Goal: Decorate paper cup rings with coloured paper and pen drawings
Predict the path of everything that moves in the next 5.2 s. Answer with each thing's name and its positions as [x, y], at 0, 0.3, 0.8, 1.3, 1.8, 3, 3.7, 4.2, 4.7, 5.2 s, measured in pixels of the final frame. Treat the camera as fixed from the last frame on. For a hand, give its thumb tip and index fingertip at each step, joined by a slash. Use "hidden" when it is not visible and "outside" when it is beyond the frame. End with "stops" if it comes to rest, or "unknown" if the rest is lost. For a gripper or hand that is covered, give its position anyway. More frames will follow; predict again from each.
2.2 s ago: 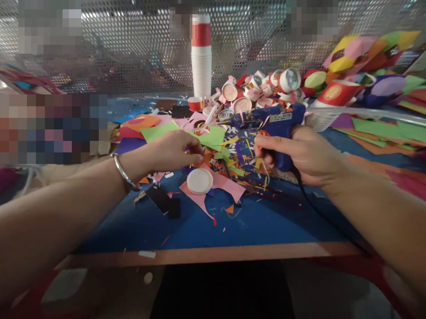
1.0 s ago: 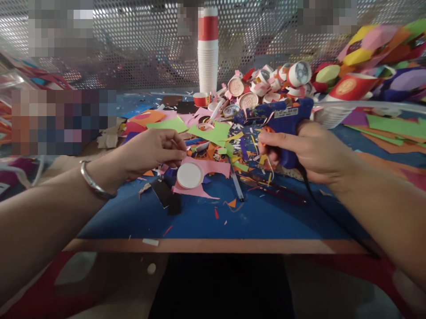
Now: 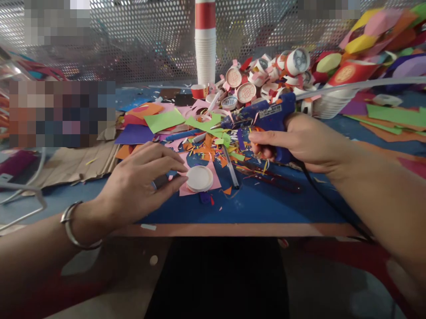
blue hot glue gun: [268, 117] [265, 125] [257, 142] [253, 143] [253, 143] [264, 161] [269, 176] [268, 179] [282, 166] [276, 136]
left hand: [182, 177]/[186, 174] [194, 178]/[189, 175] [196, 183]/[190, 181] [196, 184]/[189, 181] [196, 183]/[190, 181] [198, 183]/[191, 182] [200, 183]/[189, 184] [197, 184]/[191, 184] [198, 186]/[188, 182] [177, 166]/[172, 162]
right hand: [246, 136]/[256, 145] [245, 148]/[259, 158] [244, 164]/[262, 170] [242, 165]/[261, 170] [243, 170]/[250, 162] [253, 176]/[251, 171] [254, 190]/[249, 189] [255, 195]/[253, 200] [258, 181]/[249, 166] [253, 152]/[278, 174]

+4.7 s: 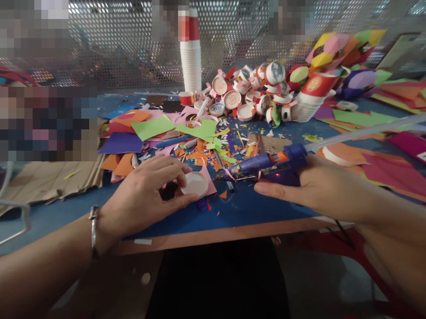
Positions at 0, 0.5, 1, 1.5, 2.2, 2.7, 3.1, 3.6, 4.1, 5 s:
blue hot glue gun: [273, 167] [266, 139] [234, 109] [242, 115] [247, 104] [243, 105] [247, 103] [257, 102] [244, 114] [239, 120]
white cup ring with pink paper attached: [194, 184] [192, 187] [192, 187] [192, 186] [202, 140] [203, 144] [200, 144] [176, 122] [171, 121] [169, 118]
left hand: [194, 192]/[184, 190] [171, 174]/[166, 170] [177, 173]/[167, 166] [177, 171]/[166, 171] [191, 119]/[187, 125] [195, 116]/[195, 127] [207, 148]/[205, 146] [178, 122]/[180, 127] [173, 116]/[180, 128] [172, 113]/[178, 123]
right hand: [253, 182]/[243, 169] [247, 156]/[271, 175] [215, 130]/[227, 137] [222, 134]/[233, 143] [223, 116]/[226, 131] [213, 131]/[212, 124] [217, 122]/[222, 128] [230, 116]/[235, 133] [223, 127]/[232, 142] [222, 130]/[215, 134]

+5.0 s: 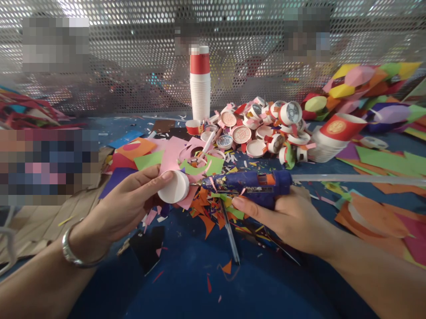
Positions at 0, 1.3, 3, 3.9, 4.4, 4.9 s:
blue hot glue gun: [255, 186] [257, 186] [269, 170] [262, 175] [293, 163] [350, 209]
white cup ring with pink paper attached: [174, 185] [174, 188] hidden [168, 178] [161, 170] [172, 179]
left hand: [178, 173]/[184, 179] [176, 177]/[179, 188] unknown
right hand: [235, 198]/[226, 195] [237, 198]/[222, 188] [242, 186]/[254, 204] [240, 177]/[245, 190] [263, 164]/[267, 169] [312, 196]/[315, 208]

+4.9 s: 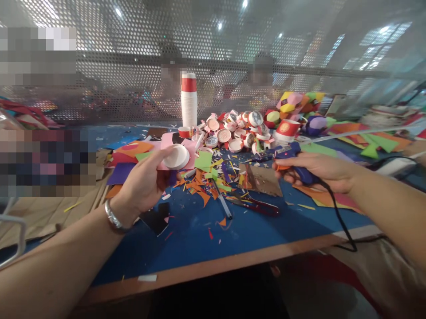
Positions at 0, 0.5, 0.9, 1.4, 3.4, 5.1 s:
blue hot glue gun: [288, 159] [283, 168] [284, 158] [279, 163] stops
white cup ring with pink paper attached: [176, 157] [178, 156] [182, 160] [192, 172] [198, 182] hidden
left hand: [174, 150]/[181, 152] [178, 149]/[183, 152] [182, 151]/[186, 154] [201, 171]/[198, 167] [205, 180]/[195, 157] unknown
right hand: [273, 165]/[275, 172] [267, 174]/[264, 179] [269, 164]/[271, 169] [273, 164]/[287, 171] [221, 160]/[224, 167] [235, 187]/[243, 189]

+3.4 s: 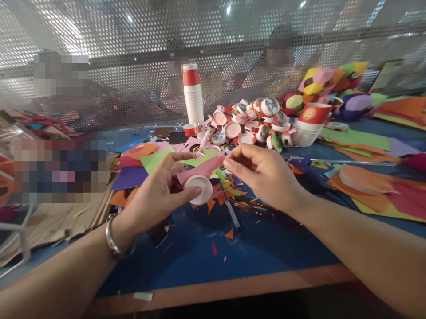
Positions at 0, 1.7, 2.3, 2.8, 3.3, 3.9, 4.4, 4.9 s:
white cup ring with pink paper attached: [198, 189] hidden [192, 173] [195, 176] [200, 183] [205, 189] [212, 199] [213, 200]
red-handled scissors: [261, 206] [261, 206] [269, 203] [263, 195] [245, 184] [239, 190] [240, 196] [239, 196]
right hand: [224, 162]/[228, 169] [244, 193]/[254, 195] [273, 207]/[283, 214] [256, 178]/[265, 196] [242, 186]/[243, 190] [241, 193]/[238, 196] [239, 200]/[239, 207] [237, 202]/[245, 214]

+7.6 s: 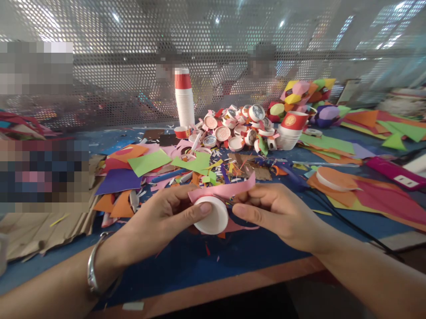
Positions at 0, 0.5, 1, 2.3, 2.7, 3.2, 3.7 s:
white cup ring with pink paper attached: [210, 214] [212, 217] [211, 214] [210, 208] [210, 208] [211, 208] [203, 202]
red-handled scissors: [231, 203] [231, 204] [232, 201] [231, 202] [233, 202] [232, 202] [233, 195]
left hand: [215, 206]/[224, 210] [218, 211]/[219, 218] [215, 210]/[216, 208] [214, 204]/[210, 213] [216, 204]/[212, 212] [216, 205]/[213, 208] [210, 194]/[211, 195]
right hand: [231, 210]/[236, 221] [230, 213]/[219, 213] [232, 206]/[235, 213] [232, 200]/[242, 211] [233, 199]/[236, 207] [233, 200]/[240, 209] [238, 196]/[246, 213]

